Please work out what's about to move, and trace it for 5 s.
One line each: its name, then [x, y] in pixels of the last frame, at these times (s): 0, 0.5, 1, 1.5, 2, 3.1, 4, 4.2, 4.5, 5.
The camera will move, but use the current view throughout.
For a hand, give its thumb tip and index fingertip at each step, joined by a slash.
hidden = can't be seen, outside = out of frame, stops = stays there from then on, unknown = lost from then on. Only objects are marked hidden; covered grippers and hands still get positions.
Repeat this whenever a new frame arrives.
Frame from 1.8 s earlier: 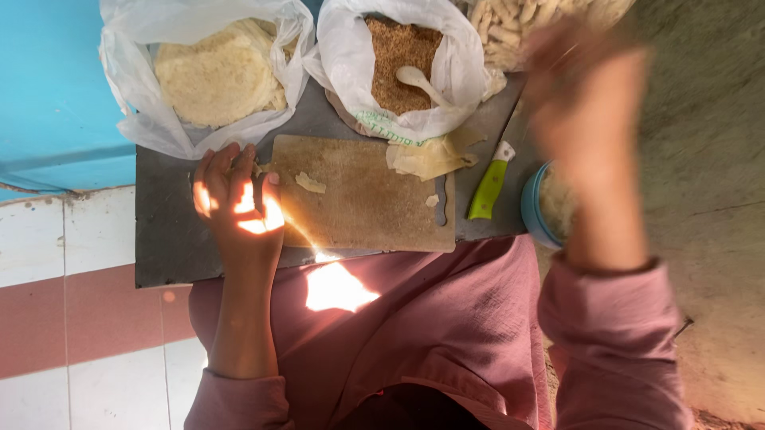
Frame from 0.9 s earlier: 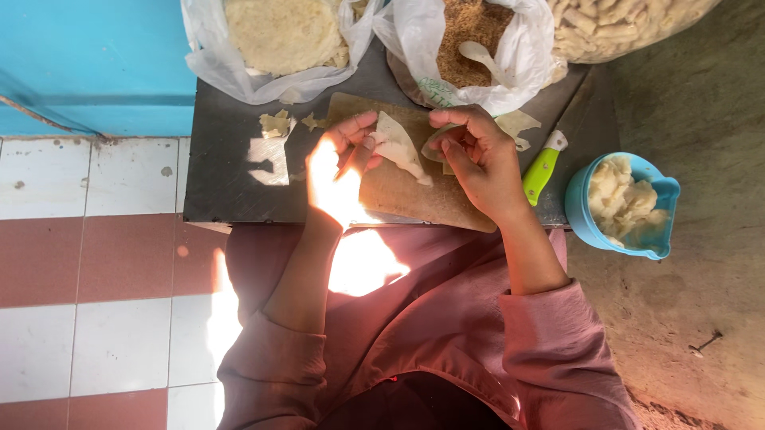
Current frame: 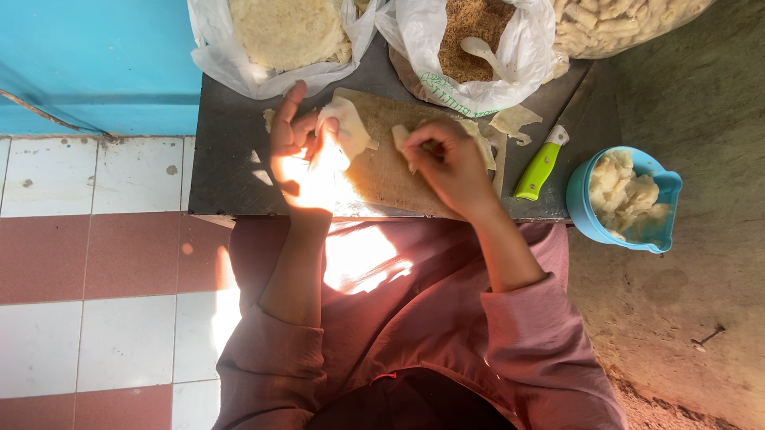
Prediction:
square pastry wrapper piece: hidden hidden [444, 176] [450, 175] [479, 178] [429, 169] [416, 164] stops
torn pastry wrapper piece: [345, 128] [420, 147] [415, 146] [415, 146] [415, 146] hidden hidden [461, 161] [423, 184] [410, 178]
left hand: [333, 124]/[301, 89] [404, 158]/[411, 124] [421, 189]/[422, 153] [386, 171]/[388, 141] [392, 137]/[391, 131] [401, 175]/[398, 162] [390, 147]/[385, 120] [445, 167]/[450, 118] [412, 193]/[415, 172] [380, 164]/[372, 156]
right hand: [407, 151]/[410, 144] [485, 153]/[485, 139] [465, 175]/[458, 166] [472, 171]/[466, 161] [480, 173]/[481, 155] [442, 162]/[437, 142] [477, 153]/[484, 143] [465, 162]/[475, 152] [438, 176]/[447, 152] [441, 165]/[453, 133]

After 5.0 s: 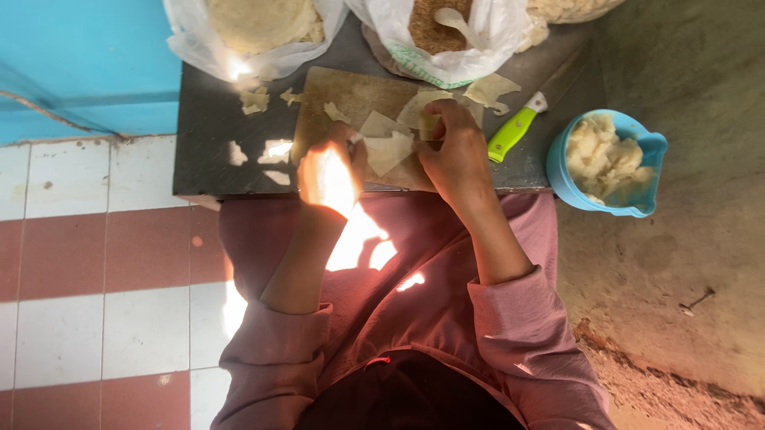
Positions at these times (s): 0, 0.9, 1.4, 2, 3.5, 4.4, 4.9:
small white plastic spoon: [457, 23] [457, 23] [457, 23] [457, 23] [442, 16] [465, 3] [464, 10]
left hand: [360, 142]/[352, 134] [359, 152]/[356, 139] [362, 150]/[360, 136] [373, 160]/[367, 140] [352, 138]/[346, 134] [344, 121]/[343, 107] [356, 125]/[344, 120]
right hand: [420, 140]/[429, 106] [636, 182]/[617, 156] [642, 178]/[619, 167] [411, 147]/[376, 118] [468, 31]/[461, 4] [494, 2]/outside outside

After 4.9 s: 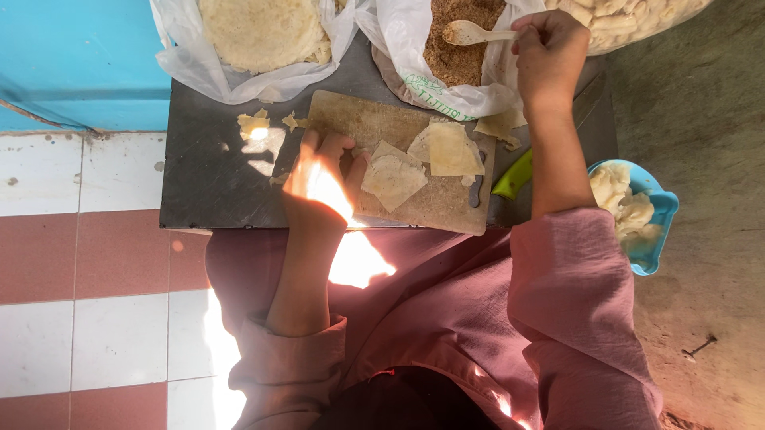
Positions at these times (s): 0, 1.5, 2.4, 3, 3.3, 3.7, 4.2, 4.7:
small white plastic spoon: [478, 35] [474, 60] stops
square pastry wrapper piece: [392, 174] [392, 174] [391, 176] [389, 176] [387, 169] [389, 168] [385, 161] [384, 161]
left hand: [361, 154]/[349, 148] [373, 184]/[363, 169] [365, 181]/[357, 138] [377, 197]/[379, 180] [385, 204]/[378, 182] [375, 181]/[379, 172] [376, 169]/[373, 165] [381, 174]/[376, 167]
right hand: [523, 17]/[513, 18] [481, 100]/[493, 65] [420, 169]/[417, 158] [418, 204]/[405, 187] [406, 173]/[410, 172] [406, 186]/[399, 173] [399, 170]/[402, 166] [396, 178]/[393, 167]

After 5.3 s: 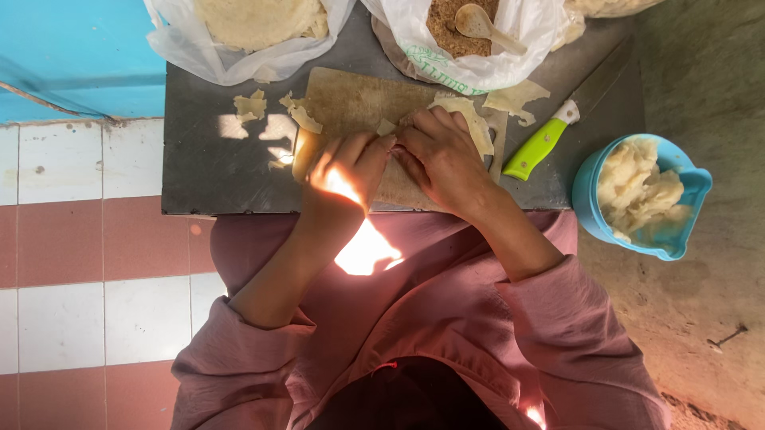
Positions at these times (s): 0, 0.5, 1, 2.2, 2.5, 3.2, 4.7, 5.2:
triangular pastry wrapper piece: [425, 123] [425, 123] [425, 123] [425, 123] [425, 123] hidden [405, 152] [390, 153]
left hand: [381, 160]/[385, 146] [377, 166]/[378, 134] [373, 148]/[372, 113] [305, 82]/[260, 39] [302, 77]/[282, 73] [366, 117]/[383, 114] [393, 146]/[398, 116] [361, 149]/[353, 115]
right hand: [396, 159]/[394, 147] [402, 156]/[395, 136] [408, 147]/[395, 126] unknown

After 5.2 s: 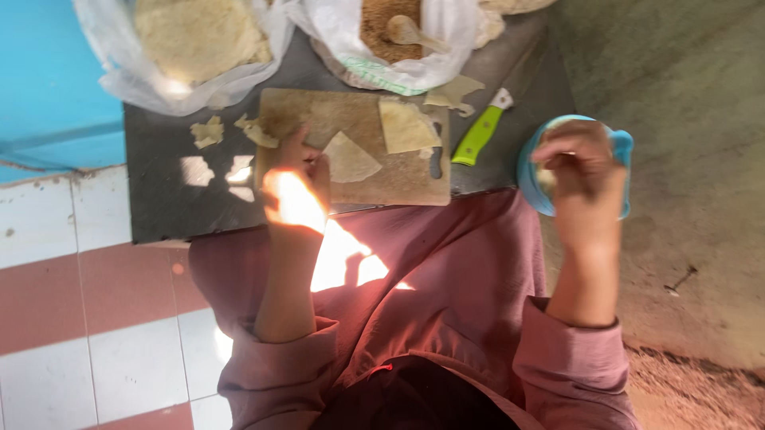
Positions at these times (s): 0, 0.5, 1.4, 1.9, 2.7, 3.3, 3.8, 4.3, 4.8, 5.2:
small white plastic spoon: [414, 35] [414, 35] [418, 34] [404, 19] [371, 152] [402, 59] [393, 40] stops
left hand: [322, 159]/[309, 129] [328, 164]/[316, 155] [323, 158]/[315, 154] [326, 165]/[315, 151] [314, 168]/[310, 160] [324, 171]/[333, 159] [333, 168]/[328, 163] [328, 174]/[322, 162] [324, 173]/[317, 159] [328, 172]/[319, 157]
right hand: [551, 168]/[534, 163] [379, 166]/[346, 140] [441, 37]/[448, 25] outside [413, 143]/[405, 140] [437, 92]/[423, 64] [373, 175]/[387, 170] [363, 176]/[379, 157] [350, 173]/[375, 151] [344, 171]/[373, 150]

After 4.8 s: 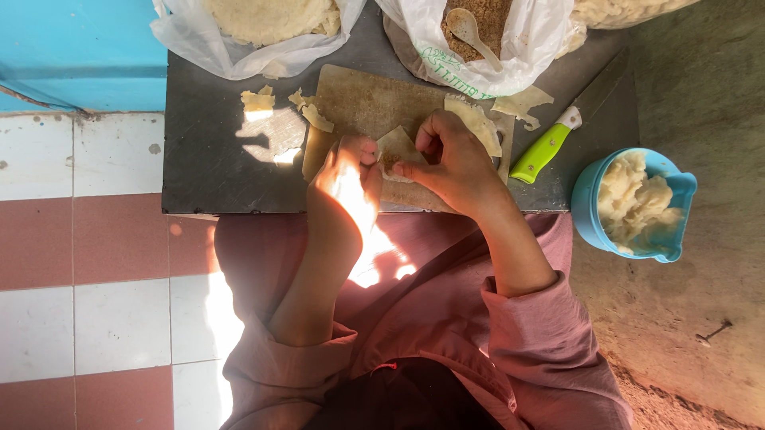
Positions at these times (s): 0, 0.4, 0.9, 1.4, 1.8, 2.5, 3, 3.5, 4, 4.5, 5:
left hand: [370, 165]/[367, 148] [375, 164]/[369, 147] [377, 167]/[378, 148] [382, 164]/[385, 156] [382, 162]/[379, 156] [376, 180]/[387, 161] [381, 172]/[380, 162] [379, 161]/[376, 151] [378, 165]/[376, 157] [374, 170]/[381, 155] [384, 156]/[370, 152]
right hand: [397, 169]/[427, 150] [389, 165]/[424, 148] [404, 154]/[408, 155] [421, 166]/[427, 162] [404, 158]/[407, 141] [413, 191]/[396, 169] [397, 162]/[405, 161] [396, 163]/[396, 154] [393, 171]/[393, 159] [397, 169]/[397, 154] [402, 161]/[402, 142]

